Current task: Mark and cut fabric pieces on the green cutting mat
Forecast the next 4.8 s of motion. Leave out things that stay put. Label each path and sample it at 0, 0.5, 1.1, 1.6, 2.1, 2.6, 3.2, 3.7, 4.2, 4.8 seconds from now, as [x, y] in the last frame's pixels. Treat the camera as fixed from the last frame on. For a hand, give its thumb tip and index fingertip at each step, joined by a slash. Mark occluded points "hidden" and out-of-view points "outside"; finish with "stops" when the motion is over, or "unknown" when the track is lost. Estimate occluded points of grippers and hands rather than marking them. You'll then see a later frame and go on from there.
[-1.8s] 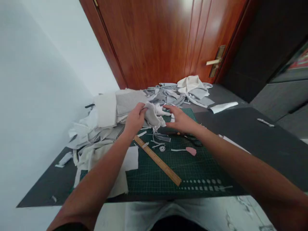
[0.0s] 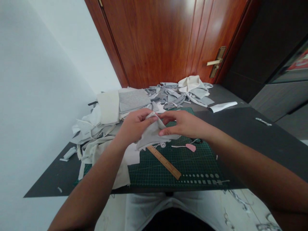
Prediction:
white ribbed fabric piece: [154, 133] [163, 136] [154, 143] [157, 148] [164, 123] [172, 125] [164, 146] [142, 132] [140, 155] [140, 153]
left hand: [158, 118]/[157, 119] [152, 122]/[150, 119] [153, 126]/[153, 126] [146, 117]/[140, 117] [138, 113]/[135, 111] [132, 116]/[127, 118] [128, 122]/[124, 116] [103, 113]/[98, 109] [128, 143]/[135, 135] [158, 146]/[160, 144]
right hand: [159, 134]/[156, 123] [165, 117]/[164, 121] [161, 133]/[154, 124] [161, 135]/[154, 121] [179, 108]/[180, 110] [200, 108]/[200, 112] [190, 116]/[192, 112] [180, 111]/[179, 109] [175, 150]/[172, 143] [164, 144]/[162, 143]

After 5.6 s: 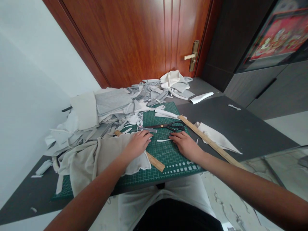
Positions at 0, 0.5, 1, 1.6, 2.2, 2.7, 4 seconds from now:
white ribbed fabric piece: [121, 151] [121, 151] [124, 147] [120, 141] [112, 144] [145, 129] [153, 147]
short wooden ruler: [151, 159] [151, 159] [151, 159] [151, 159] [140, 156] [178, 133] [152, 117]
black scissors: [169, 126] [169, 126] [170, 127] [187, 118] stops
long wooden ruler: [209, 141] [209, 141] [198, 125] [199, 114] [207, 135] stops
left hand: [150, 140]/[154, 137] [148, 139]/[149, 133] [131, 128]/[132, 127] [137, 162]/[134, 148] [113, 139]/[111, 146] [154, 148]/[156, 147] [152, 139]/[154, 130]
right hand: [174, 141]/[167, 139] [178, 139]/[173, 137] [175, 134]/[179, 127] [190, 122]/[197, 119] [146, 163]/[151, 157] [197, 148]/[199, 154] [158, 133]/[162, 135]

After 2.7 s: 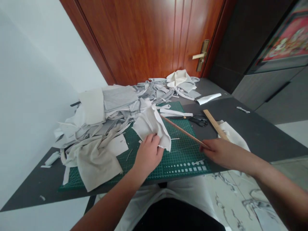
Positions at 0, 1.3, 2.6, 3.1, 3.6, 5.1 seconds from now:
white ribbed fabric piece: [152, 127] [158, 145] [200, 129] [212, 128] [209, 116] [160, 142]
short wooden ruler: [185, 133] [159, 116] [206, 82] [225, 67] [224, 66] [175, 109]
left hand: [160, 147]/[161, 146] [158, 137]/[159, 129] [129, 123]/[131, 120] [155, 125]/[156, 117] [135, 115]/[138, 114] [134, 138]/[136, 131]
right hand: [204, 149]/[206, 156] [163, 132]/[168, 134] [195, 103]/[196, 104] [208, 95]/[207, 95] [212, 93]/[209, 96] [179, 127]/[179, 129]

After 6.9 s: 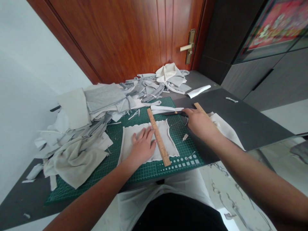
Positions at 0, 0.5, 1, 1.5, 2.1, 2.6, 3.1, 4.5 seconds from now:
looped white fabric strip: [187, 121] [192, 127] stops
left hand: [154, 140]/[155, 130] [157, 139]/[159, 131] [160, 134]/[160, 124] [159, 135]/[159, 125] [158, 133]/[158, 124] [155, 130]/[154, 123] [155, 131]/[155, 123] [151, 127]/[150, 123]
right hand: [190, 117]/[182, 112] [172, 140]/[170, 136] [159, 119]/[156, 115] [153, 109]/[152, 107] [158, 120]/[160, 117] [173, 129]/[175, 130] [159, 125]/[158, 123] [159, 125]/[154, 119]

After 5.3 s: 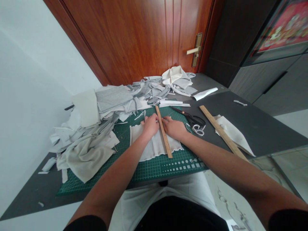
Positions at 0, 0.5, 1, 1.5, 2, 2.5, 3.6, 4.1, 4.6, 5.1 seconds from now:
left hand: [156, 123]/[158, 121] [157, 121]/[159, 121] [164, 134]/[162, 123] [162, 135]/[162, 123] [163, 137]/[161, 124] [163, 137]/[161, 124] [164, 137]/[162, 124] [164, 137]/[161, 124] [165, 139]/[161, 125] [167, 144]/[162, 125]
right hand: [163, 125]/[161, 120] [164, 125]/[162, 122] [166, 126]/[161, 122] [166, 126]/[161, 122] [166, 121]/[161, 116] [163, 122]/[163, 119] [163, 118]/[165, 120] [163, 122]/[162, 122] stops

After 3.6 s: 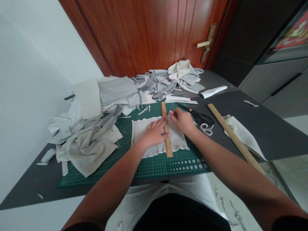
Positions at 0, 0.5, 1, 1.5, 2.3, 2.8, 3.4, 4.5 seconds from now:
pink tailor's chalk: [171, 114] [169, 118] [168, 117] [169, 118] [171, 131] [174, 135] [171, 136] [178, 160]
left hand: [169, 134]/[167, 120] [169, 134]/[167, 120] [170, 136]/[167, 121] [172, 141]/[167, 121] [172, 147]/[168, 120] [170, 138]/[167, 121] [164, 135]/[172, 126] [167, 136]/[172, 126]
right hand: [170, 114]/[171, 116] [169, 118]/[168, 118] [168, 117]/[168, 119] [168, 119]/[168, 120] [171, 130]/[172, 131] [173, 136]/[174, 135] [172, 136]/[172, 136] [178, 161]/[177, 162]

